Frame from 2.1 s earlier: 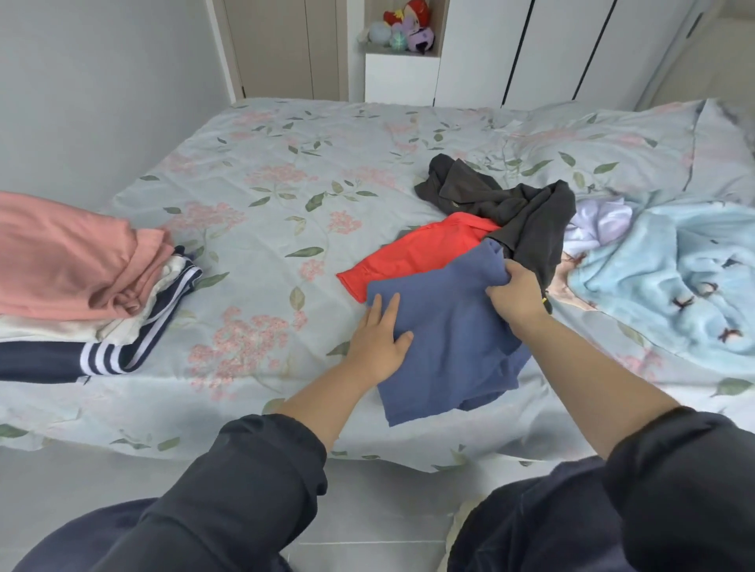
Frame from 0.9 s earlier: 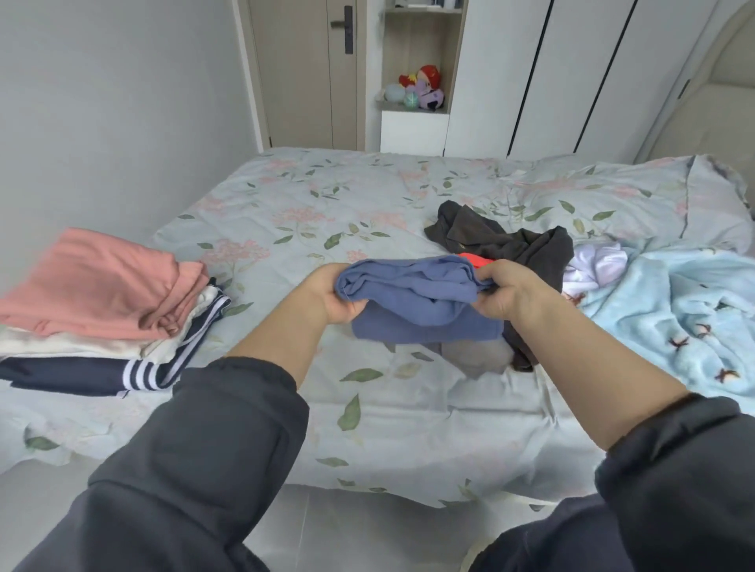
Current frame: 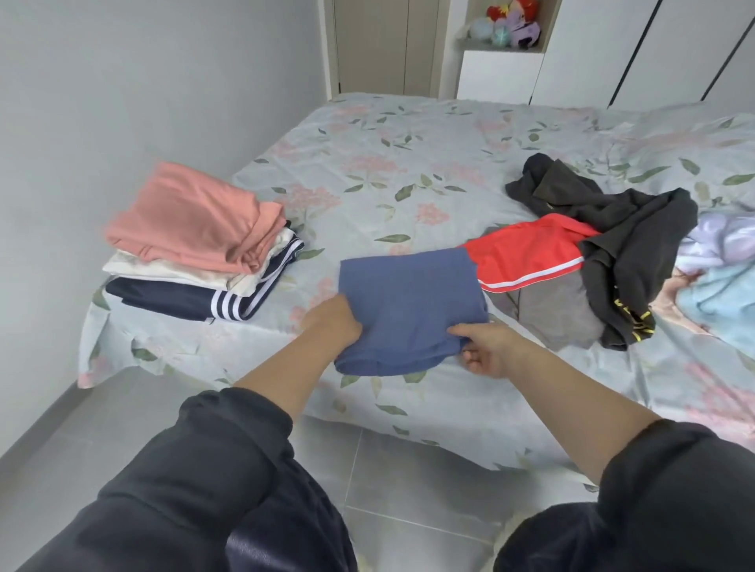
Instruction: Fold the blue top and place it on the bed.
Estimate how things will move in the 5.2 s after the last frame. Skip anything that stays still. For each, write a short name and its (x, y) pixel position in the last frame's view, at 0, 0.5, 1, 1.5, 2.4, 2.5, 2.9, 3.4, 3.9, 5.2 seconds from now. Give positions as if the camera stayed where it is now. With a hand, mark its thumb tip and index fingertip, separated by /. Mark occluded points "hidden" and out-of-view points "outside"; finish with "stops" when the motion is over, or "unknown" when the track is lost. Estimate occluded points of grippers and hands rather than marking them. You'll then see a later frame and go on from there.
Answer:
blue top: (409, 309) (407, 312) (407, 312) (407, 312) (410, 310) (411, 310) (406, 286) (359, 207) (195, 90) (220, 227)
left hand: (350, 322)/(348, 317) (403, 324)/(393, 292) (401, 326)/(389, 293) (401, 328)/(390, 297) (372, 336)/(364, 342) (374, 338)/(365, 341) (358, 304)/(365, 294) (274, 148)/(278, 141) (72, 73)/(73, 57) (379, 240)/(382, 196)
right hand: (447, 331)/(458, 333) (452, 300)/(455, 279) (413, 284)/(408, 263) (439, 318)/(434, 292) (444, 320)/(453, 317) (449, 318)/(455, 315) (449, 296)/(444, 281) (403, 159)/(401, 148) (229, 113)/(240, 92) (412, 247)/(425, 208)

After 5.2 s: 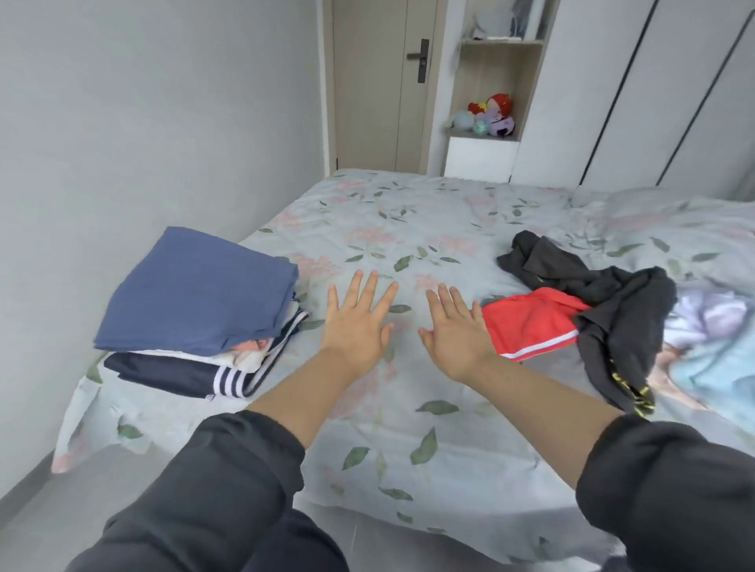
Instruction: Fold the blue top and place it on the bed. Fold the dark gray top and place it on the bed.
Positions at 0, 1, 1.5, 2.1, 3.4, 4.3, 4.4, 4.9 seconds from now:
dark gray shorts with yellow print: (613, 301) (613, 301) (611, 303) (605, 324) (603, 334) (479, 292) (481, 297) (426, 347)
left hand: (389, 318)/(392, 277) (528, 381)/(514, 342) (532, 381)/(512, 344) (523, 373)/(510, 340) (491, 337)/(487, 330) (431, 200)/(433, 197) (425, 197)/(431, 193) (369, 301)/(362, 271)
right hand: (420, 324)/(431, 287) (599, 370)/(637, 333) (601, 353)/(605, 337) (646, 337)/(620, 319) (611, 311)/(604, 295) (546, 197)/(525, 173) (554, 197)/(531, 174) (504, 317)/(522, 308)

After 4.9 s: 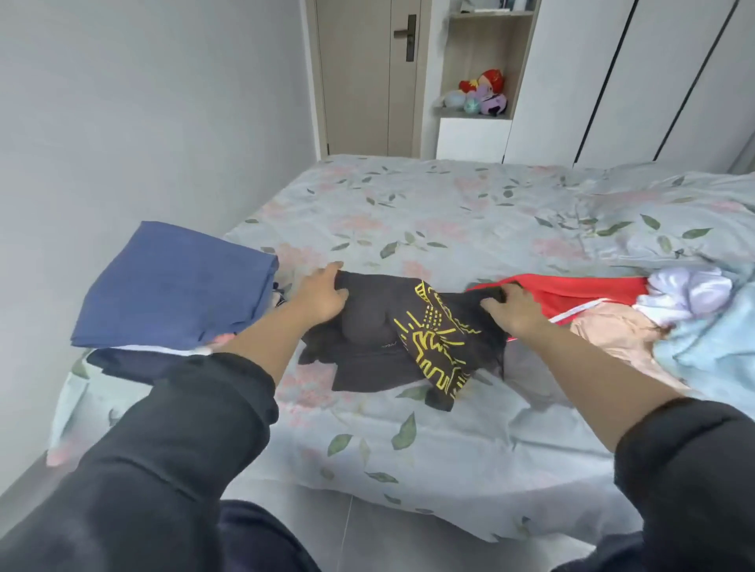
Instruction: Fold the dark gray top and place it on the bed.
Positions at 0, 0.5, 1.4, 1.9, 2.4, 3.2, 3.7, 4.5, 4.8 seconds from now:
dark gray shorts with yellow print: (403, 334) (401, 337) (418, 322) (452, 322) (452, 287) (573, 250) (485, 336) (446, 388) (449, 385)
left hand: (345, 290)/(338, 260) (365, 355)/(352, 312) (372, 276)/(370, 288) (378, 222)/(392, 209) (299, 198)/(295, 203) outside (336, 113)/(314, 104) (376, 309)/(383, 273) (385, 290)/(386, 288)
right hand: (481, 302)/(500, 292) (449, 338)/(446, 336) (493, 295)/(492, 280) (517, 242)/(506, 237) (607, 205)/(601, 213) unknown

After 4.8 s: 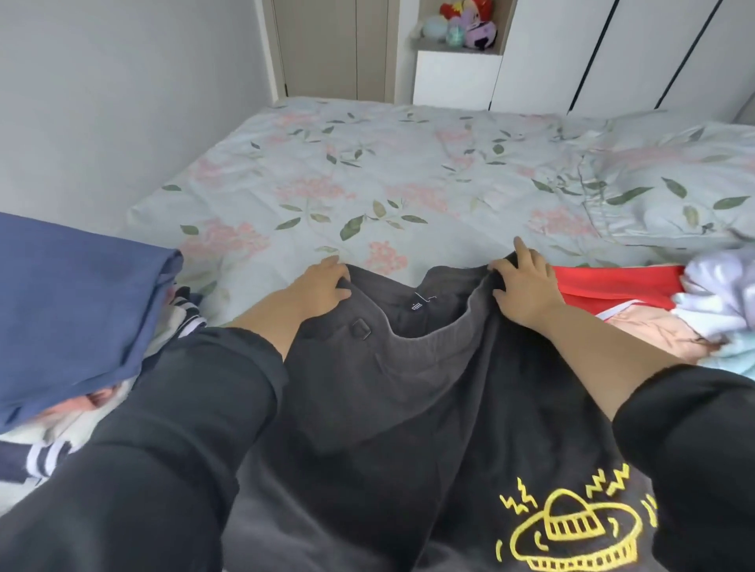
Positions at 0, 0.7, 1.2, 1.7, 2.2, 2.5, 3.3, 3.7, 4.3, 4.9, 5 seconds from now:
dark gray shorts with yellow print: (431, 425) (419, 400) (408, 391) (407, 383) (400, 411) (400, 411) (407, 429) (416, 434) (417, 463) stops
left hand: (344, 290)/(346, 285) (297, 271)/(310, 251) (317, 264)/(313, 265) (332, 275)/(337, 242) (396, 334)/(388, 305) (451, 393)/(435, 350) (467, 427)/(459, 385) (462, 428)/(456, 386) (462, 428)/(456, 386) (252, 430)/(216, 391) (226, 427)/(180, 407)
right hand: (502, 291)/(493, 265) (510, 265)/(512, 261) (502, 254)/(509, 256) (491, 268)/(500, 250) (468, 333)/(469, 303) (484, 360)/(482, 330) (614, 426)/(615, 460) (649, 520)/(634, 504) (601, 464)/(626, 427) (391, 461)/(395, 409) (392, 462)/(393, 411)

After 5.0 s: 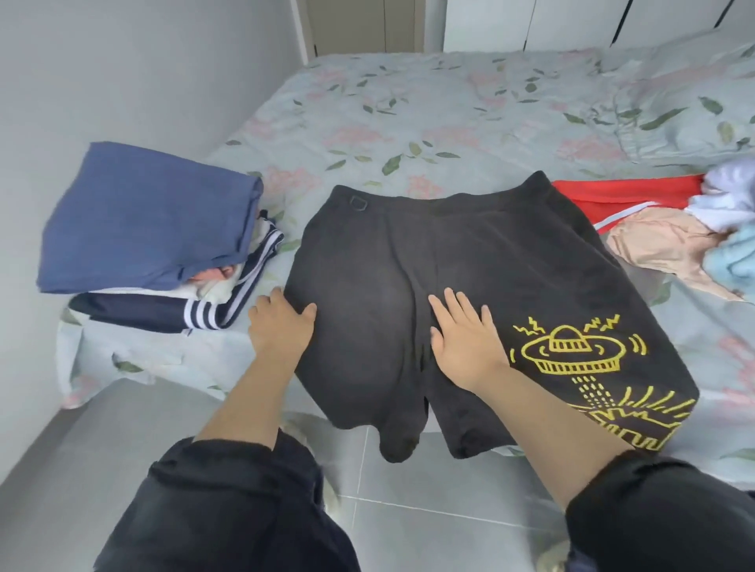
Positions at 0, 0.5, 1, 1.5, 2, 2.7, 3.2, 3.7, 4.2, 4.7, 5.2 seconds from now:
dark gray shorts with yellow print: (454, 307) (435, 314) (442, 317) (509, 319) (504, 315) (510, 321) (531, 329) (526, 324) (526, 325) (539, 316) (537, 315)
left hand: (309, 304)/(273, 292) (248, 302)/(244, 321) (302, 311)/(306, 299) (518, 334)/(537, 316) (408, 284)/(408, 274) (436, 289)/(424, 268) (432, 291)/(426, 273) (436, 290)/(427, 271) (457, 295)/(458, 258) (460, 298)/(461, 265) (461, 301)/(463, 266)
right hand: (434, 325)/(434, 293) (438, 327)/(440, 292) (437, 319)/(441, 291) (562, 283)/(527, 290) (540, 301)/(530, 295) (578, 365)/(584, 348) (695, 356)/(663, 359) (609, 286)/(600, 267) (514, 230)/(529, 244) (562, 195)/(568, 212) (551, 202)/(562, 206)

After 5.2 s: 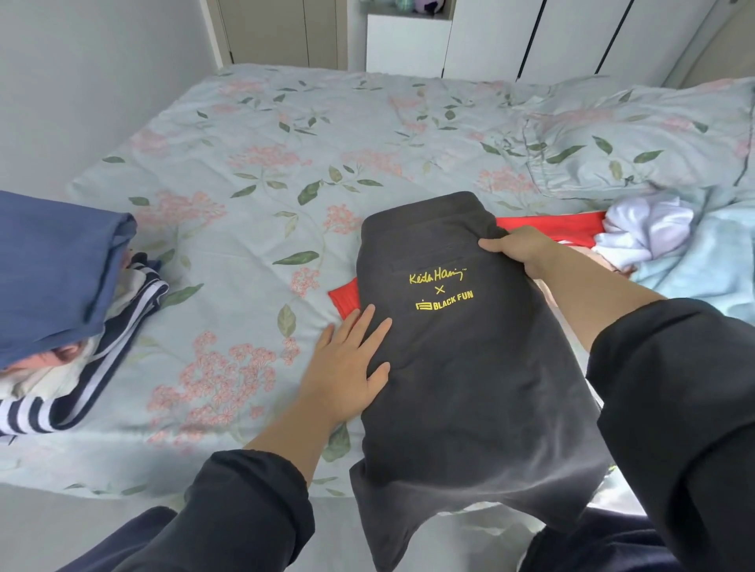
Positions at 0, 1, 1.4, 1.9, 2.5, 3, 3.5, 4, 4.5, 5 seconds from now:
dark gray shorts with yellow print: (466, 360) (577, 328) (497, 332) (574, 294) (399, 387) (382, 387) (385, 390) (390, 378) (386, 379) (378, 378)
left hand: (386, 356)/(387, 315) (483, 114)/(491, 95) (438, 1)/outside (389, 30)/(389, 34) (180, 289)/(154, 252) (385, 363)/(371, 322) (387, 366)/(387, 323) (390, 368)/(400, 329) (391, 370)/(399, 327) (396, 373)/(397, 328)
right hand: (473, 242)/(484, 245) (593, 50)/outside (538, 277)/(510, 244) (729, 199)/(701, 186) (501, 270)/(490, 204) (474, 370)/(466, 324) (524, 365)/(496, 339) (560, 273)/(573, 267) (523, 295)/(530, 283) (525, 268)/(547, 257)

